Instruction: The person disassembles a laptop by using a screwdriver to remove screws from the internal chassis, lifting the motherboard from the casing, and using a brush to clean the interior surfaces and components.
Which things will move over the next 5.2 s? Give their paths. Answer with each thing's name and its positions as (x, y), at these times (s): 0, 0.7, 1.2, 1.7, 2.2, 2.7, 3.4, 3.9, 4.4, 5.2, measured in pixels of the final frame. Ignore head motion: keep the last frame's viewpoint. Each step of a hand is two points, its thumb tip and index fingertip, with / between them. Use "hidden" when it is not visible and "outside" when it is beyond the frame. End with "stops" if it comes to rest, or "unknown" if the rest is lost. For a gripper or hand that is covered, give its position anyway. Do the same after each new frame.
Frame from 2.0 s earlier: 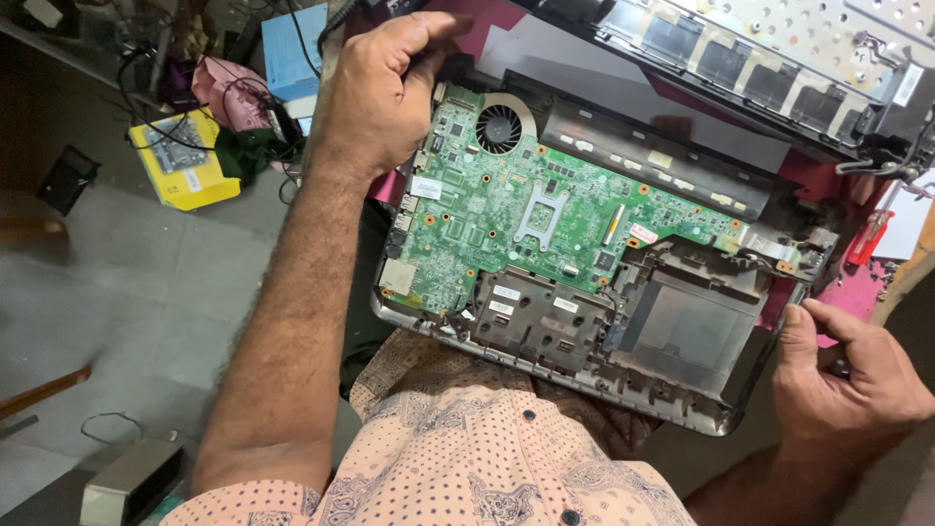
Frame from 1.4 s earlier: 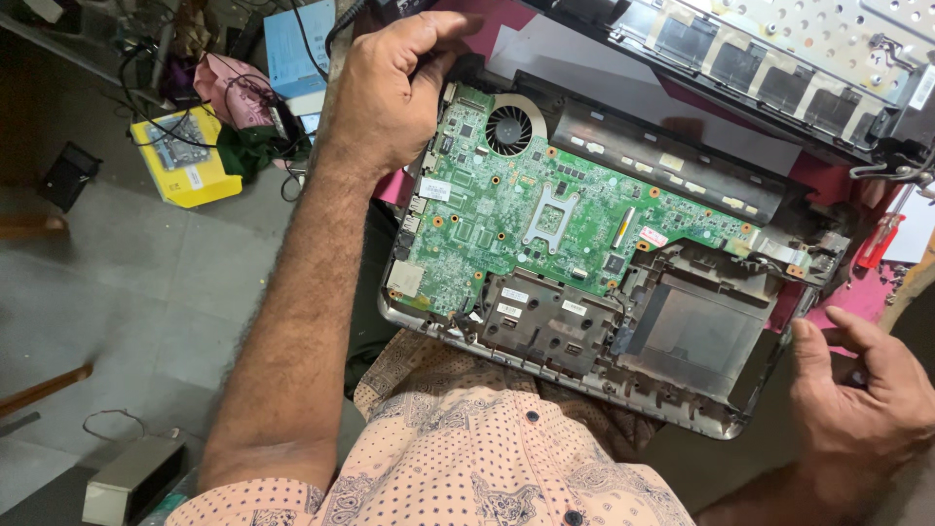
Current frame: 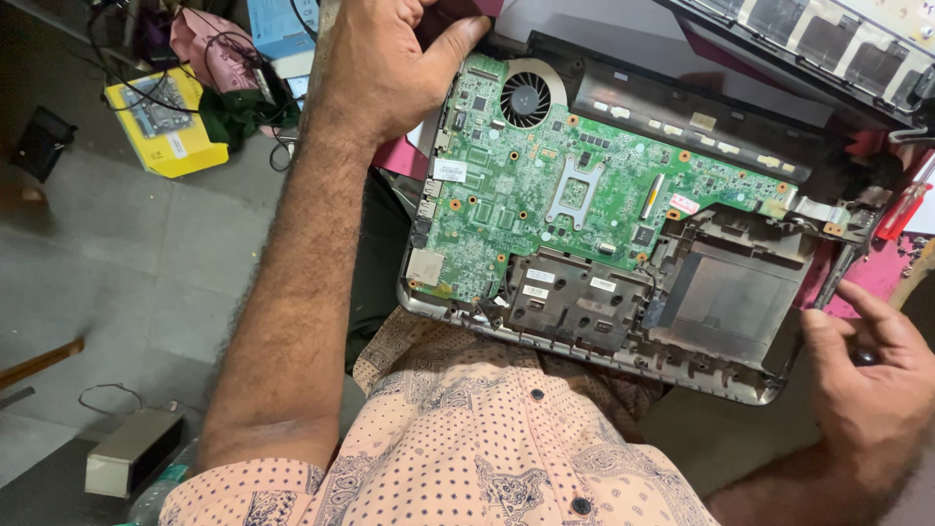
laptop base with green motherboard: (640, 219) (607, 214) (594, 217) (597, 212) (596, 219) (593, 215) (597, 224) (592, 215) (581, 213) (573, 207)
black-handled screwdriver: (865, 355) hidden hidden (897, 473) hidden hidden outside (877, 385) (825, 342) (812, 342)
left hand: (475, 32)/(464, 12) (459, 20)/outside (441, 20)/outside (452, 6)/outside (447, 21)/outside (434, 23)/outside (440, 28)/outside (450, 11)/outside outside (396, 13)/outside
right hand: (813, 315)/(846, 288) (644, 341)/(646, 329) (666, 310)/(664, 295) outside outside/(867, 520) outside/(870, 522) outside/(869, 463) (813, 374)/(815, 362) (772, 328)/(783, 337) (762, 322)/(756, 309)

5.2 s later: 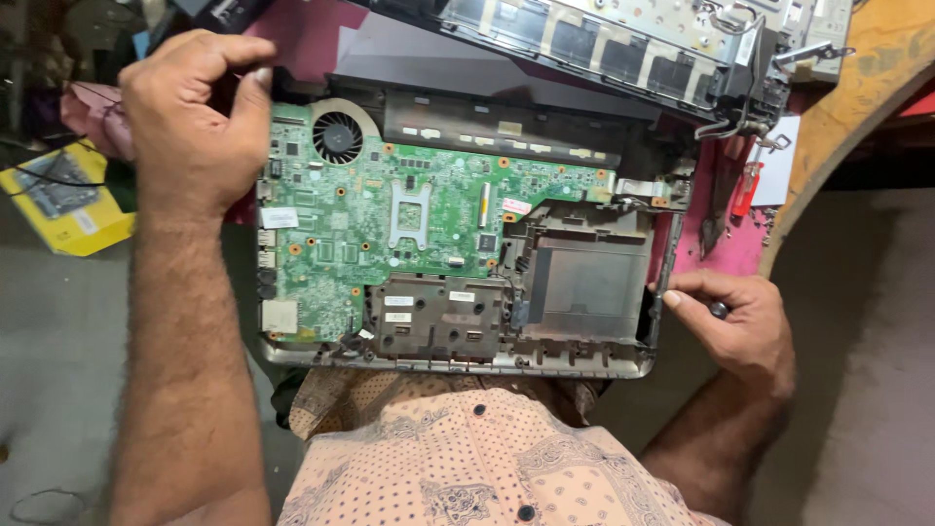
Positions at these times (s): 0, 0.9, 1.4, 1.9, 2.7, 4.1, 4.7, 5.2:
laptop base with green motherboard: (470, 231) (471, 239) (478, 237) (474, 243) (472, 234) (463, 244) (460, 247) (455, 243)
black-handled screwdriver: (717, 310) (743, 296) (750, 296) (751, 301) hidden (508, 94) (545, 71) (566, 50)
left hand: (249, 77)/(262, 57) (247, 79)/(256, 63) (253, 73)/(266, 57) (248, 81)/(256, 64) (243, 78)/(257, 60) (248, 80)/(253, 64) (233, 82)/(241, 70) (230, 77)/(243, 56)
right hand: (674, 299)/(667, 288) (701, 283)/(689, 275) (707, 282)/(698, 281) (710, 288)/(700, 286) (722, 289)/(708, 280) (483, 106)/(487, 34) (551, 86)/outside (604, 1)/(584, 66)

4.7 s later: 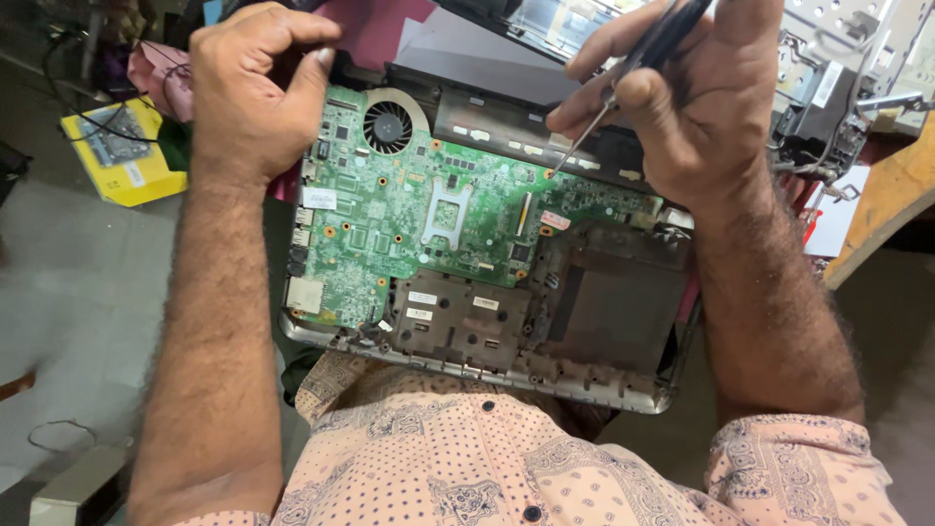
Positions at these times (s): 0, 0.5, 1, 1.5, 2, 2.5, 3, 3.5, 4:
laptop base with green motherboard: (504, 241) (501, 236) (509, 230) (509, 230) (509, 230) (509, 230) (509, 230) (503, 223) (493, 222)
black-handled screwdriver: (628, 76) (645, 60) (657, 36) (653, 24) (667, 17) (663, 9) (645, 23) (675, 16) (655, 189)
left hand: (317, 51)/(327, 41) (315, 46)/(332, 27) (128, 217)/(104, 198) (359, 355)/(326, 318) (302, 318)/(265, 287) (346, 334)/(299, 308) (391, 328)/(343, 286) (406, 332)/(315, 250) (419, 360)/(304, 244)
right hand: (634, 91)/outside (693, 16)/(660, 78) outside/(663, 15) outside outside outside outside (656, 24)/outside (635, 220)/(665, 184)

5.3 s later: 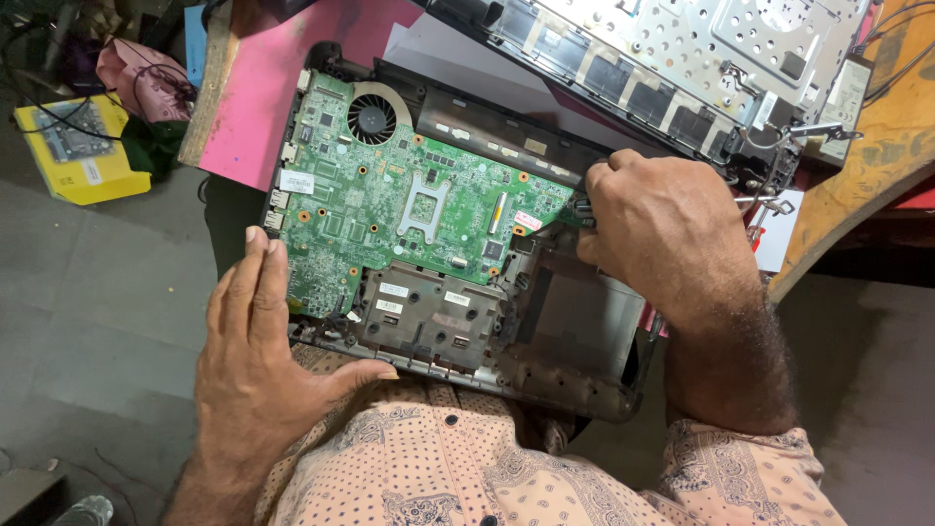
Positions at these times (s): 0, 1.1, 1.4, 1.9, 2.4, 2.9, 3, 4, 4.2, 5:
laptop base with green motherboard: (473, 234) (471, 232) (472, 238) (485, 248) (483, 249) (492, 251) (487, 252) (392, 273) (346, 297) outside
black-handled screwdriver: (587, 209) (594, 197) (600, 196) (604, 196) (600, 197) (608, 194) (614, 187) (742, 68) (726, 77) (734, 72)
left hand: (389, 374)/(273, 244) (387, 377)/(274, 246) (387, 375)/(280, 249) (386, 374)/(284, 253) (386, 384)/(279, 255) (338, 309)/(363, 273) (345, 309)/(371, 273) (227, 391)/(250, 331) (143, 397)/(175, 349) (112, 373)/(68, 346)
right hand: (588, 246)/(618, 201) (598, 239)/(621, 183) (595, 235)/(622, 187) (585, 253)/(641, 192) (585, 253)/(634, 193) (588, 242)/(638, 196) (584, 223)/(632, 184) (740, 34)/(731, 38) (721, 40)/(719, 44) (726, 42)/(726, 42)

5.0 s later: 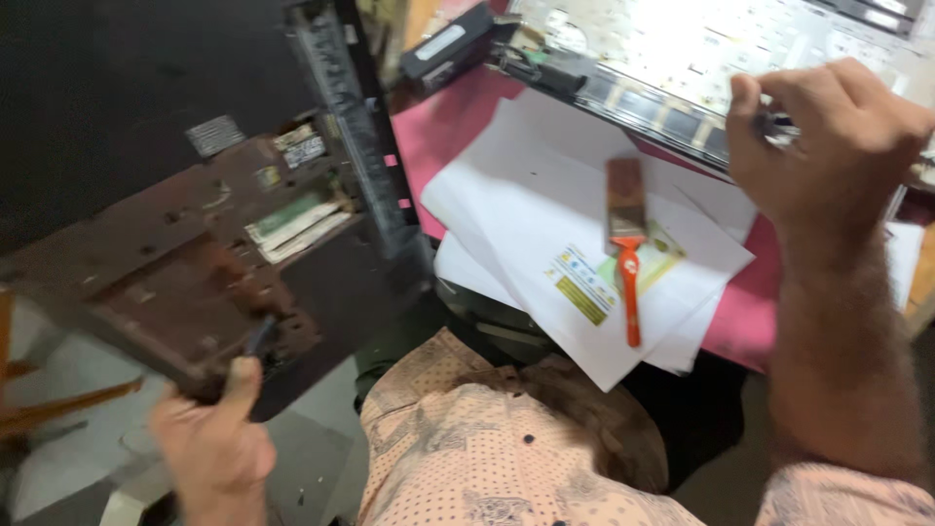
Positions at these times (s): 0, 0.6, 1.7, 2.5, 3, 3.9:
laptop base with green motherboard: (205, 168) (208, 180) (176, 170) (179, 171) (221, 171) (225, 181)
left hand: (244, 365)/(219, 342) (256, 349)/(242, 331) (225, 346)/(222, 330) (236, 343)/(237, 328) (237, 349)/(235, 328) (244, 349)/(242, 333)
right hand: (765, 100)/(765, 101) (756, 114)/(760, 109) (752, 111)/(748, 116) (745, 116)/(741, 124) (737, 113)/(739, 118) (730, 97)/(716, 117)

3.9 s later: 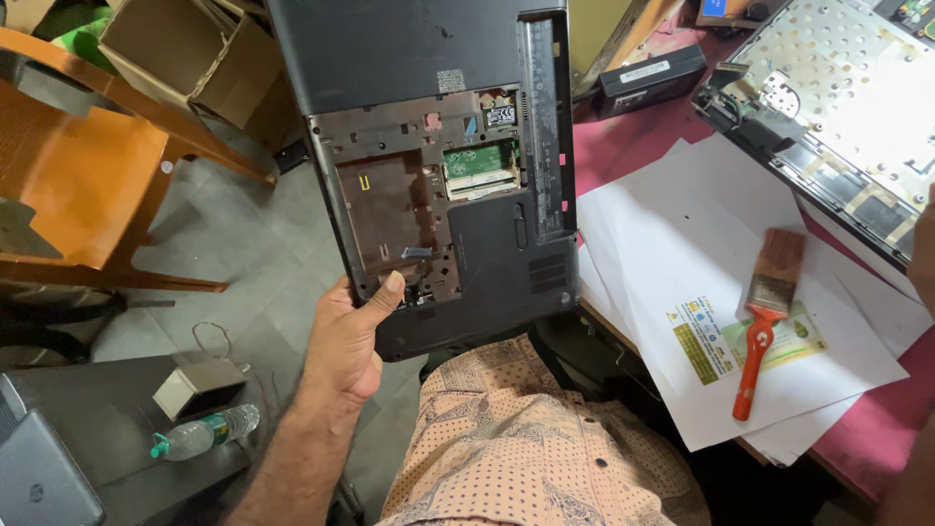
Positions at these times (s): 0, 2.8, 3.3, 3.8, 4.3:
laptop base with green motherboard: (431, 139) (700, 346) (708, 348) (704, 350) (697, 354)
left hand: (395, 280)/(394, 267) (653, 253)/(658, 209) (675, 241)/(671, 201) (670, 246)/(668, 212) (660, 246)/(663, 217)

